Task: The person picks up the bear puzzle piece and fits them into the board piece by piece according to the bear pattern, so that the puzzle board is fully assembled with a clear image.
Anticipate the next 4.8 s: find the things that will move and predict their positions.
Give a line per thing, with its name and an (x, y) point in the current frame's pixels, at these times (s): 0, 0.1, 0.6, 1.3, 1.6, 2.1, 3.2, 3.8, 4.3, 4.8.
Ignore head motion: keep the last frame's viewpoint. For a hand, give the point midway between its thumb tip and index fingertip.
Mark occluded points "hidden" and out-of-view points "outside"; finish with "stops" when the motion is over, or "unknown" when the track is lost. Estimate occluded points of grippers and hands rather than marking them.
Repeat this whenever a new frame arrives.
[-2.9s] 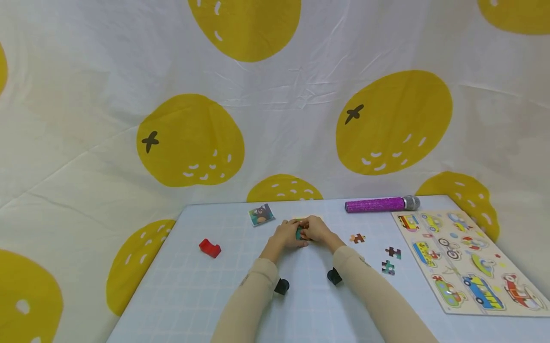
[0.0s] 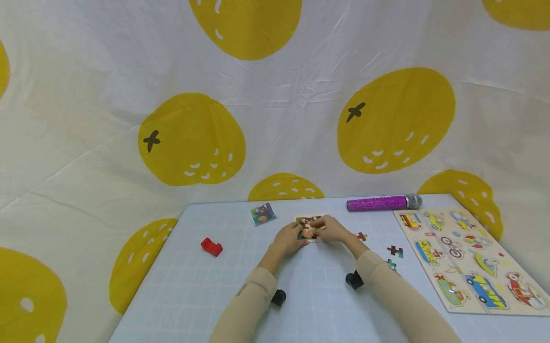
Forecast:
orange bear-face puzzle piece: (362, 236) (361, 236) (359, 235) (357, 220) (355, 195) (349, 189) (318, 217) (311, 224) stops
right hand: (313, 231) (324, 226) (359, 238) (358, 217) (355, 195) (352, 189) (316, 216) (310, 228) (307, 231) (306, 234)

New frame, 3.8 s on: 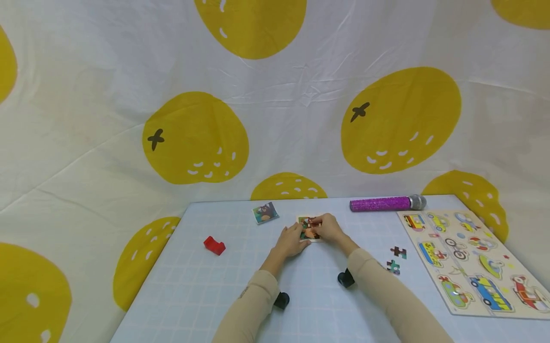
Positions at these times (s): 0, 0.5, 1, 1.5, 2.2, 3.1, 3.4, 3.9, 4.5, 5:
right hand: (312, 227) (310, 231) (309, 233) (310, 232) (309, 232) (309, 231) (309, 234) (313, 241) (344, 228) (401, 250)

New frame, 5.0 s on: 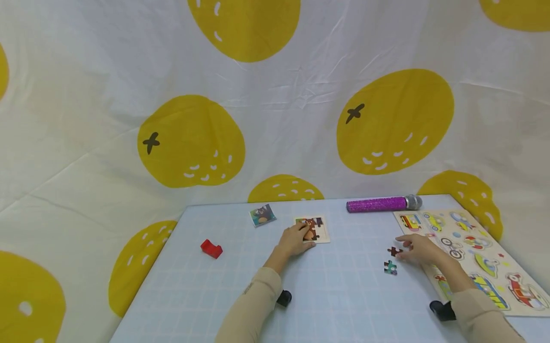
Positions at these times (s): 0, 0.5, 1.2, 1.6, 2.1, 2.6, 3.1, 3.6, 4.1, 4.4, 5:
dark brown and teal puzzle piece: (395, 252) (391, 247) (352, 188) (347, 183) (345, 184) (347, 184) (324, 218) (318, 226) stops
right hand: (398, 250) (393, 250) (356, 186) (351, 184) (349, 182) (346, 181) (328, 214) (322, 230) stops

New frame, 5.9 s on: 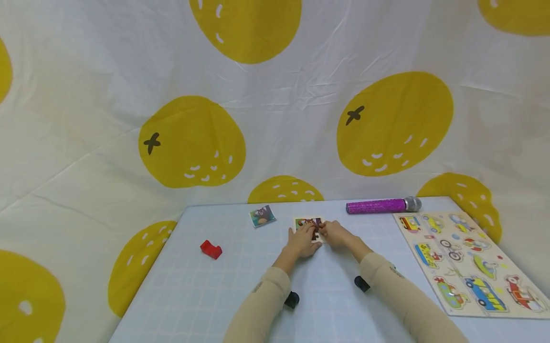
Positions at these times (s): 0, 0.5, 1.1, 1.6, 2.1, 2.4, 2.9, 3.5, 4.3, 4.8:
teal-green corner puzzle piece: (389, 267) (389, 267) (389, 267) (390, 268) (379, 257) (364, 222) (349, 200) (325, 214) (322, 232) (320, 233)
right hand: (322, 237) (323, 239) (374, 244) (393, 274) (382, 261) (366, 223) (353, 199) (329, 214) (321, 234) (320, 236)

